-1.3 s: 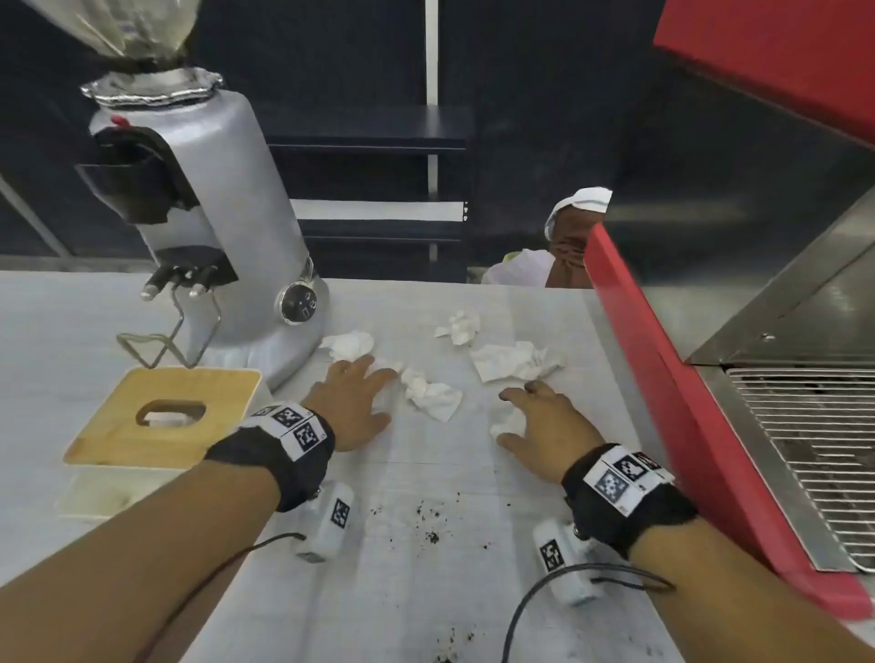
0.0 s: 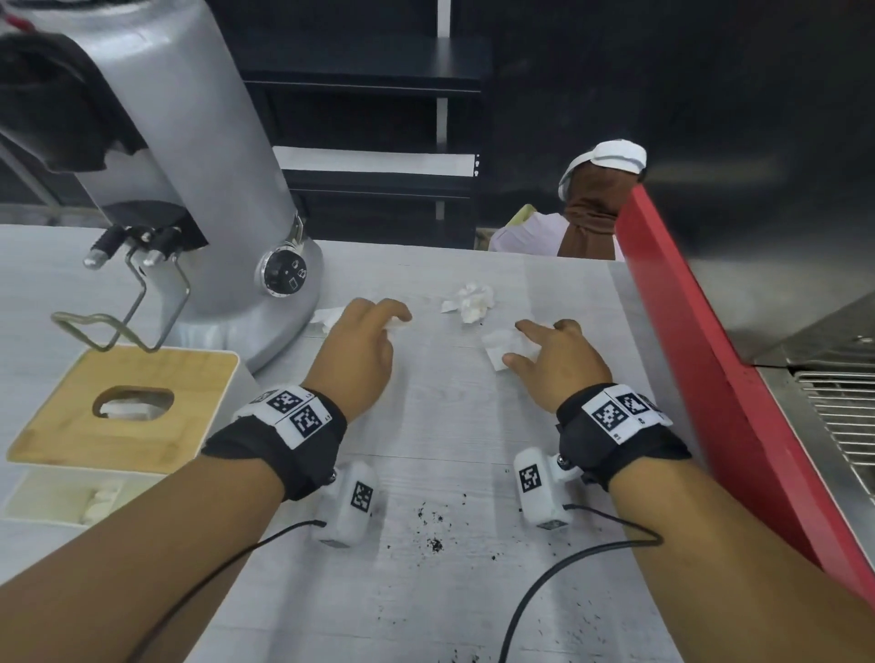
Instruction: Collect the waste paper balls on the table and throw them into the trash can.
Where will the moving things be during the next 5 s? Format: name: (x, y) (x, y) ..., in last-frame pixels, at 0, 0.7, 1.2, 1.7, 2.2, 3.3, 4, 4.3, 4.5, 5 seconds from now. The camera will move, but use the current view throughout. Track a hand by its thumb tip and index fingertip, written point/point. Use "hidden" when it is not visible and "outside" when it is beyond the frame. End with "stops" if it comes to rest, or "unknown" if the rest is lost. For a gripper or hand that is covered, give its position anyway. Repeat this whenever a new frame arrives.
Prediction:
crumpled white paper ball: (328, 319) (360, 320) (363, 358) (387, 356) (638, 626) hidden outside outside outside outside
crumpled white paper ball: (470, 302) (470, 302) (463, 301) (526, 352) outside hidden outside outside outside outside
crumpled white paper ball: (503, 349) (516, 325) hidden hidden hidden hidden hidden hidden hidden hidden
left hand: (380, 336)/(407, 318) (382, 353)/(366, 330) (377, 363)/(364, 364) (414, 362)/(414, 361) outside/(693, 639) unknown
right hand: (509, 353)/(518, 323) (501, 341)/(506, 318) (438, 309)/(469, 284) (504, 365)/(517, 365) outside unknown

